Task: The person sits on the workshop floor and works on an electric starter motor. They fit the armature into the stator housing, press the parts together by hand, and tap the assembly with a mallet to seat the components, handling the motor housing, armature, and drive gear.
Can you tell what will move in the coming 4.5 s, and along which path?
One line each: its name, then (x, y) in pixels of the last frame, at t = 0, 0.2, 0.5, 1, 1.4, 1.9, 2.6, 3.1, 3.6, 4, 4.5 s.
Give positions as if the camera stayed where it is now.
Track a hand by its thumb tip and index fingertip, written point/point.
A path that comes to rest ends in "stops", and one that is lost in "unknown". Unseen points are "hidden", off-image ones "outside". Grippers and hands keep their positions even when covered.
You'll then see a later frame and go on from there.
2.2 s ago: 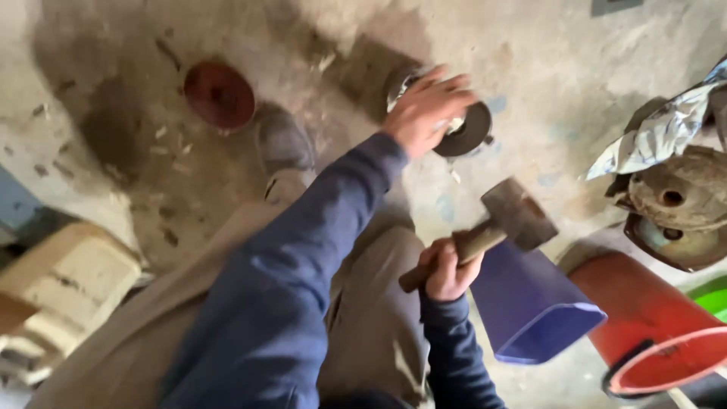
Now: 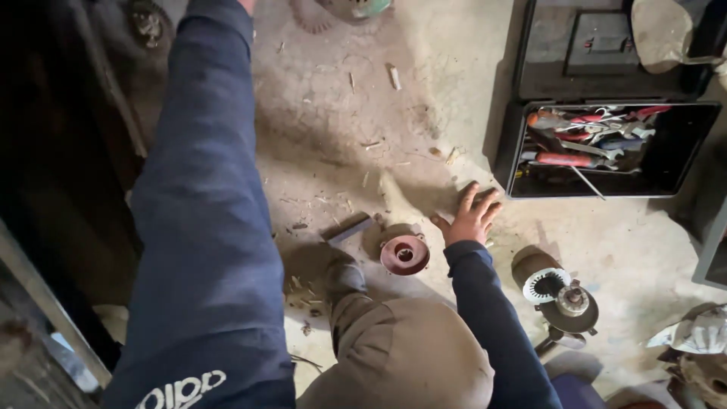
small dark metal ring: hidden hidden (241, 3) (308, 92) (368, 363) outside outside hidden outside outside outside
right hand: (429, 219)/(477, 184) (430, 219)/(476, 185) (430, 220)/(477, 186) (426, 218)/(472, 182) (440, 317)/(437, 274) outside outside unknown

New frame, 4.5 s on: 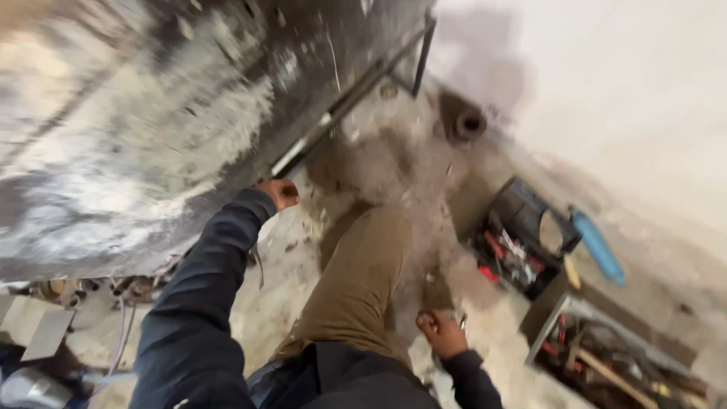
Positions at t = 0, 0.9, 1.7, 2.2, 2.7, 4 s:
left hand: (299, 198)/(298, 190) (343, 188)/(343, 171) unknown
right hand: (419, 318)/(421, 314) (395, 400)/(399, 402) (420, 279)/(420, 274) unknown

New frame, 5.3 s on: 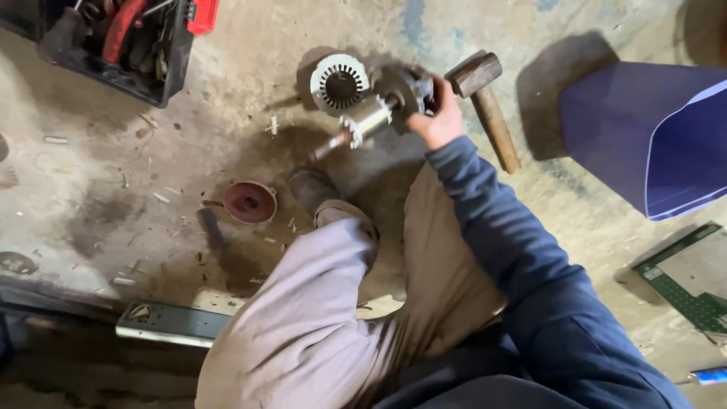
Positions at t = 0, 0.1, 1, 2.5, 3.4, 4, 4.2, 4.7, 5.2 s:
armature with end plate and drive gear: (377, 114) (372, 137) (314, 146) (326, 136) (334, 143) (328, 160) (327, 171) (329, 201) (304, 167)
right hand: (410, 117)/(428, 76) (406, 141)/(410, 104) (351, 154)/(355, 99) (356, 145)/(357, 97) (354, 146)/(358, 107) (364, 155)/(357, 111) (357, 168)/(352, 120) (399, 201)/(386, 168) (429, 189)/(426, 166)

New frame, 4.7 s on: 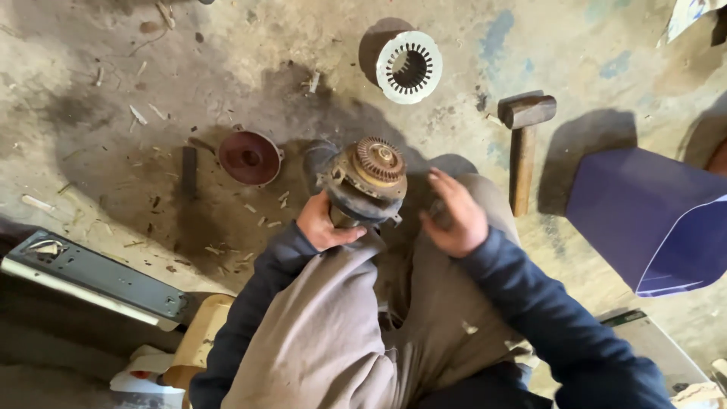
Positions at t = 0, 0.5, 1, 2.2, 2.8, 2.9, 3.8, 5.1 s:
armature with end plate and drive gear: (361, 191) (342, 148) (366, 123) (382, 100) (358, 109) (360, 110) (332, 99) (357, 93)
left hand: (359, 232)/(356, 188) (341, 180)/(337, 148) (362, 126)/(363, 127) (322, 125)/(324, 118) (283, 129)/(298, 136) (283, 117)/(302, 123) (338, 126)/(314, 76) (362, 114)/(326, 69)
right hand: (426, 214)/(432, 176) (454, 211)/(457, 188) (462, 200)/(463, 178) (397, 133)/(398, 96) (382, 136)/(378, 104) (379, 136)/(373, 99) (429, 94)/(439, 53) (433, 103)/(454, 28)

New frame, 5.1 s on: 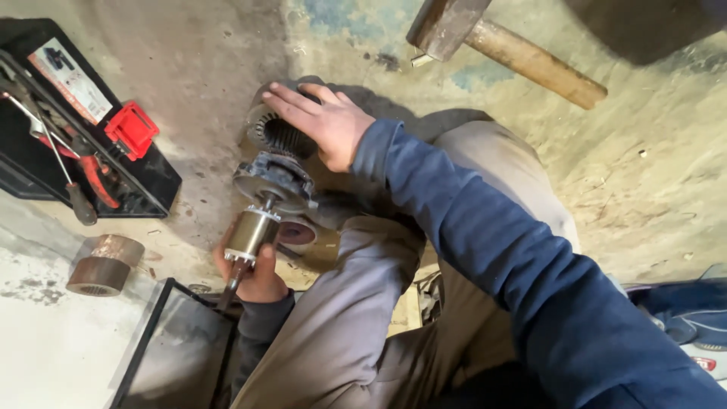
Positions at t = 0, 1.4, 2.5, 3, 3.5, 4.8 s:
wooden-handled steel mallet: (500, 43) (434, 116) (380, 147) (364, 181) (369, 160) (350, 162)
armature with end plate and drive gear: (261, 216) (260, 245) (260, 256) (257, 245) (262, 244) (232, 275)
left hand: (265, 247)/(228, 225) (256, 236)/(253, 232) (281, 254)/(279, 253) (268, 241)/(266, 241) (291, 241)/(285, 242) (229, 274)/(245, 265)
right hand: (330, 144)/(264, 91) (471, 153)/(476, 112) (416, 163)/(417, 137) (400, 195)/(401, 165) (407, 169)/(404, 147) (391, 180)/(395, 153)

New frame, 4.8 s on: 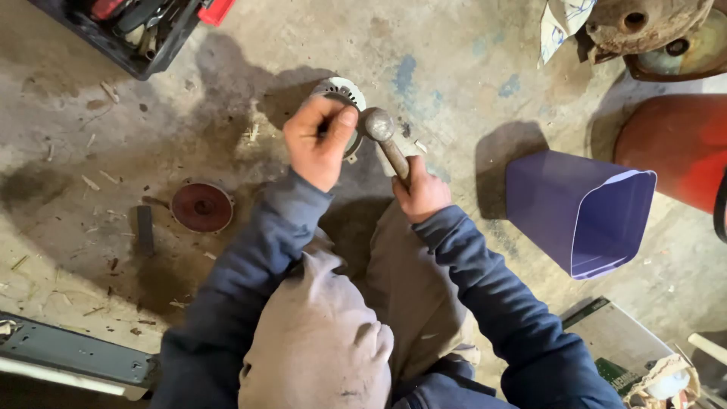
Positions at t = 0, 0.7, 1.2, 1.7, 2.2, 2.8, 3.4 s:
wooden-handled steel mallet: (390, 148) (413, 165) (413, 157) (403, 157) (424, 150) stops
armature with end plate and drive gear: (334, 127) (338, 127) (344, 140) (341, 138) (338, 140) (339, 139) (297, 182)
left hand: (359, 117)/(353, 128) (372, 124)/(377, 114) (357, 125)/(361, 120) (352, 123)/(357, 121) (347, 131)/(353, 125) (348, 130)/(347, 130) (288, 181)/(297, 186)
right hand: (395, 180)/(408, 165) (405, 190)/(420, 172) (411, 191)/(424, 177) (405, 190)/(417, 181) (420, 172)/(424, 176) (427, 185)/(437, 166) (407, 217)/(408, 203)

